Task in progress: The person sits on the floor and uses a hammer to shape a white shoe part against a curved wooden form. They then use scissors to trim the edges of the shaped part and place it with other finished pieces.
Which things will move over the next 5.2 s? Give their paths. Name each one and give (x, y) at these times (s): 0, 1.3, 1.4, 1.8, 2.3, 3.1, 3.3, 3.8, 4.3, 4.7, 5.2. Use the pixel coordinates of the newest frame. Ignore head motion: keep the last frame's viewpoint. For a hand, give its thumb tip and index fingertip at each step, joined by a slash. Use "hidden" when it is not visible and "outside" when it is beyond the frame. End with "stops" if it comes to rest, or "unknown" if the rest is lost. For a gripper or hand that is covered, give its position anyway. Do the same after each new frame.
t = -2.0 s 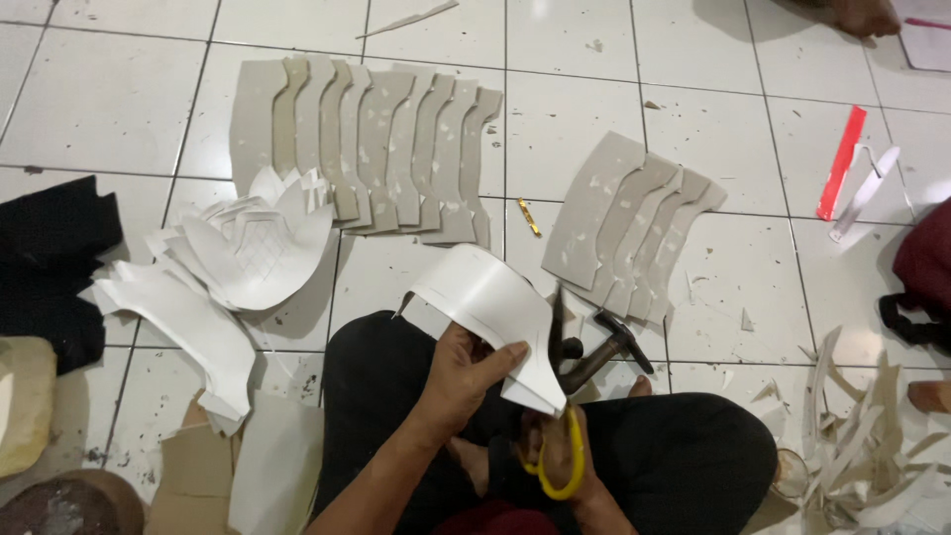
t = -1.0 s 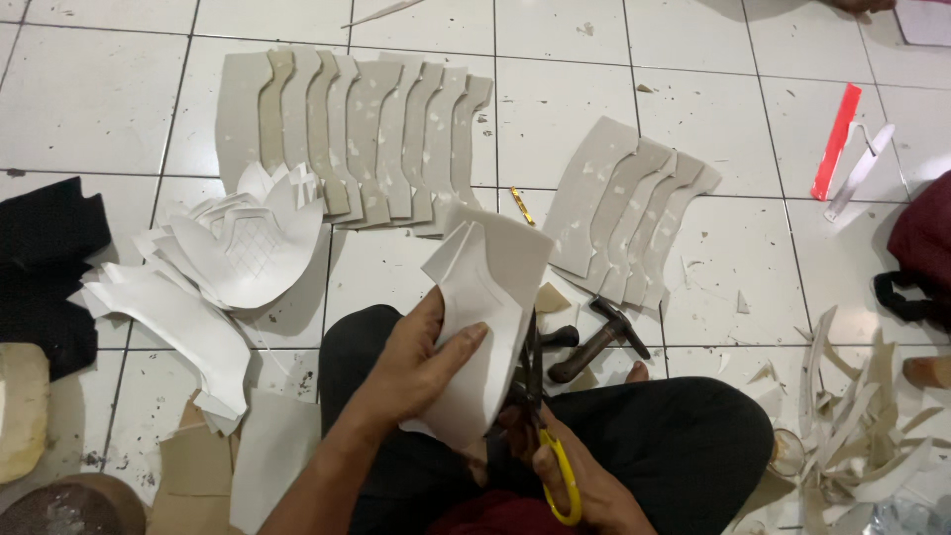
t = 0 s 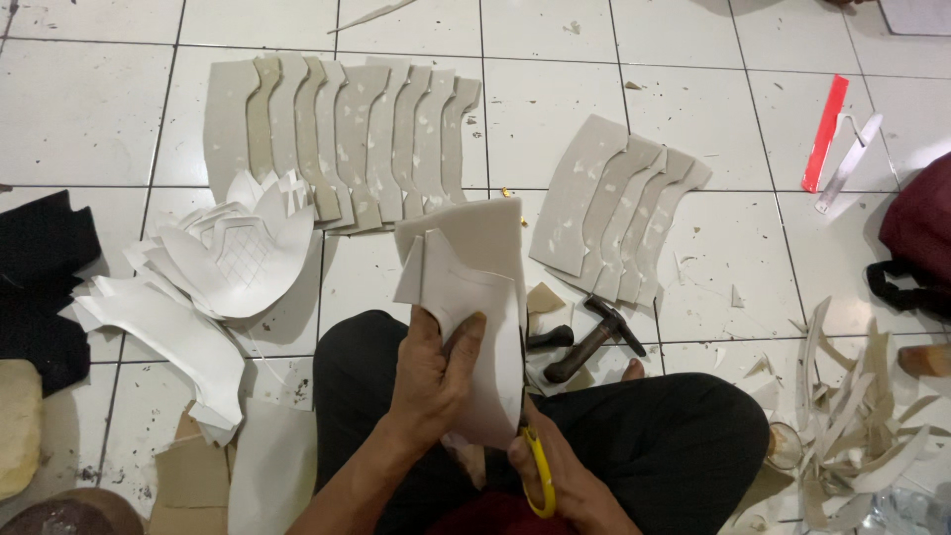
white shoe part: (470, 327) (483, 360) (479, 365) (474, 367) (498, 396) (505, 392) (484, 402) (474, 415) (498, 422) (547, 414) (153, 320)
yellow-handled scissors: (528, 421) (548, 423) (548, 424) (551, 420) (554, 415) (557, 404) (557, 413) (564, 415) (581, 389) (640, 357) (621, 343)
left hand: (476, 324)/(461, 312) (483, 358)/(495, 312) (481, 361)/(497, 309) (481, 354)/(493, 304) (507, 336)/(506, 313) (513, 350)/(512, 317) (500, 357)/(512, 317) (499, 368)/(522, 338) (516, 367)/(516, 347) (488, 459)/(505, 428) (148, 335)/(146, 342)
right hand: (506, 434)/(490, 379) (535, 432)/(496, 383) (537, 434)/(496, 390) (528, 421)/(534, 439) (523, 415)/(499, 407) (526, 417)/(521, 408) (539, 413)/(513, 396) (548, 417)/(536, 419) (573, 412)/(548, 403) (601, 361)/(601, 376) (592, 342)/(591, 364)

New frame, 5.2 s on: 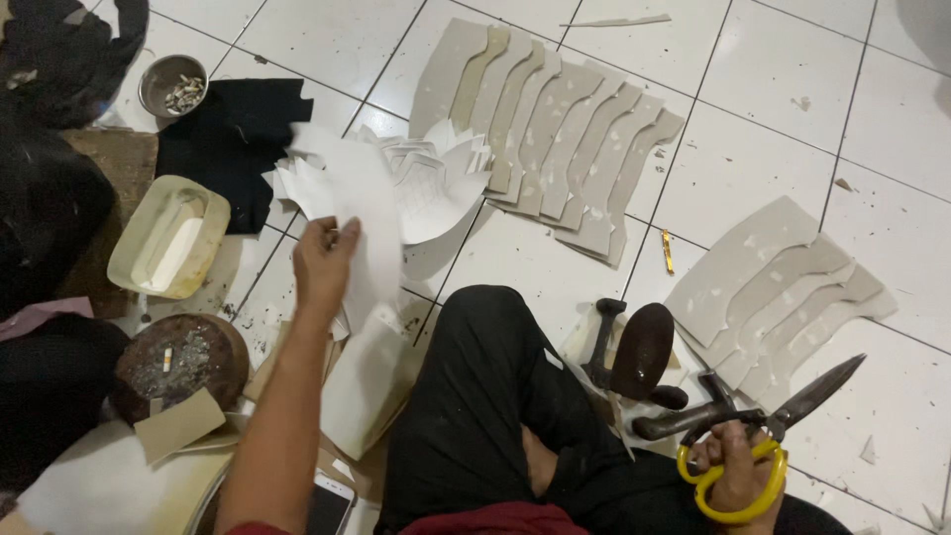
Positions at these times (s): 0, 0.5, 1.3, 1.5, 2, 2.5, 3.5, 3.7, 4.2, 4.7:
yellow-handled scissors: (764, 437) (807, 440) (832, 450) (837, 444) stops
white shoe part with grey backing: (734, 265) (734, 265) (734, 265) (734, 265) (734, 265) (741, 267) (734, 270) (747, 267) (846, 300) (635, 368)
dark brown curved wooden form: (642, 351) (642, 351) (642, 351) (642, 351) (642, 351) (650, 348) (647, 361) (648, 361) (658, 359) (736, 327)
left hand: (358, 228)/(346, 231) (350, 279)/(336, 254) (554, 320)/(541, 301) (566, 320)/(548, 310) (583, 316)/(576, 310) (600, 374)/(620, 349) (611, 396)/(629, 380) (612, 396)/(620, 387) (604, 366)/(621, 357) (608, 343)/(632, 355)
right hand: (733, 421)/(721, 441) (777, 424)/(764, 458) (817, 453)/(822, 472) (822, 433)/(837, 455) (725, 313)/(740, 320) (719, 316)/(741, 321) (735, 313)/(739, 319) (759, 307)/(761, 309) (917, 343)/(927, 302) (650, 438)/(627, 410)

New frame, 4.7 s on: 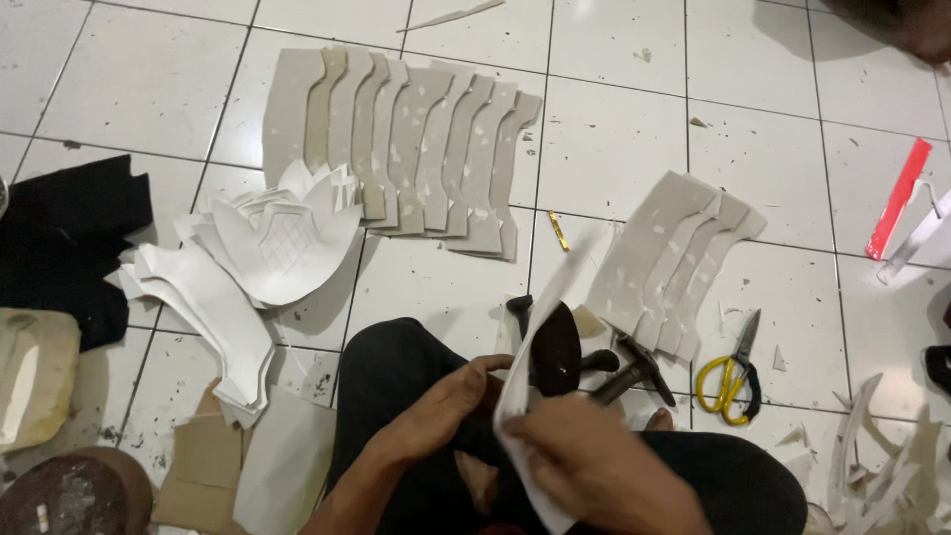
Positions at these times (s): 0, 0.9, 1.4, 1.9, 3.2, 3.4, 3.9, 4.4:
white shoe part with grey backing: (532, 372) (529, 403) (530, 406) (521, 398) (524, 392) stops
hammer: (627, 376) (622, 383) (683, 359) (617, 363) (610, 357) (607, 357) (602, 359) (590, 366)
left hand: (477, 369)/(515, 367) (542, 381)/(554, 365) (563, 358)/(548, 346) (556, 349)/(552, 337) (558, 353)/(563, 345) (561, 351)/(562, 343) (558, 354)/(561, 345) (546, 355)/(545, 360)
right hand: (537, 456)/(509, 434) (630, 368)/(663, 360) (668, 366)/(693, 367) (605, 379)/(617, 360) (595, 374)/(616, 338) (591, 373)/(612, 336) (593, 379)/(615, 333) (586, 385)/(601, 344)

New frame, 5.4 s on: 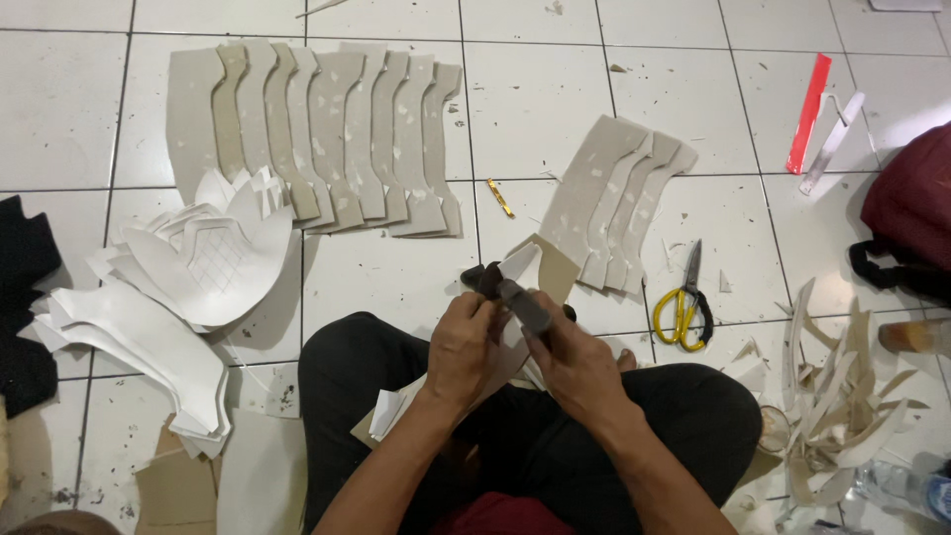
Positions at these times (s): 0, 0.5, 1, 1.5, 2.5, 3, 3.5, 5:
white shoe part with grey backing: (483, 345) (484, 348) (488, 345) (504, 335) (505, 335) (511, 324) stops
hammer: (532, 314) (544, 306) (539, 310) (554, 306) (534, 322) (548, 298) (542, 307) (541, 312)
right hand: (529, 336)/(536, 291) (534, 327)/(556, 279) (537, 331)/(550, 287) (543, 321)/(554, 282) (532, 340)/(532, 305) (542, 319)/(550, 280) (530, 331)/(544, 292) (532, 331)/(543, 315)

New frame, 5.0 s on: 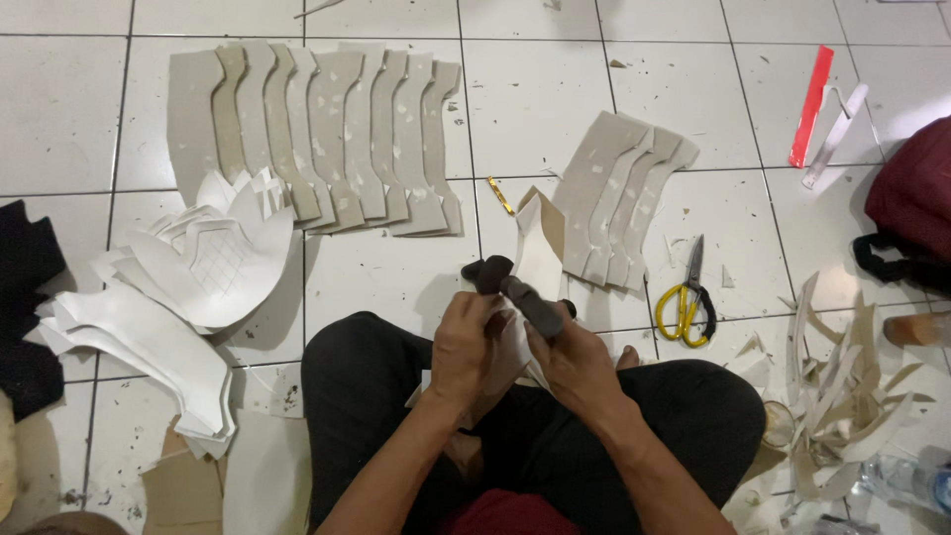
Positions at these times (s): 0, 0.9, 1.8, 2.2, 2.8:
left hand: (505, 313)/(494, 308) (508, 296)/(499, 305) (500, 318)/(489, 319) (500, 318)/(486, 327) (501, 305)/(494, 301)
right hand: (530, 331)/(541, 315) (536, 314)/(552, 321) (535, 333)/(546, 330) (518, 350)/(524, 340) (536, 319)/(531, 304)

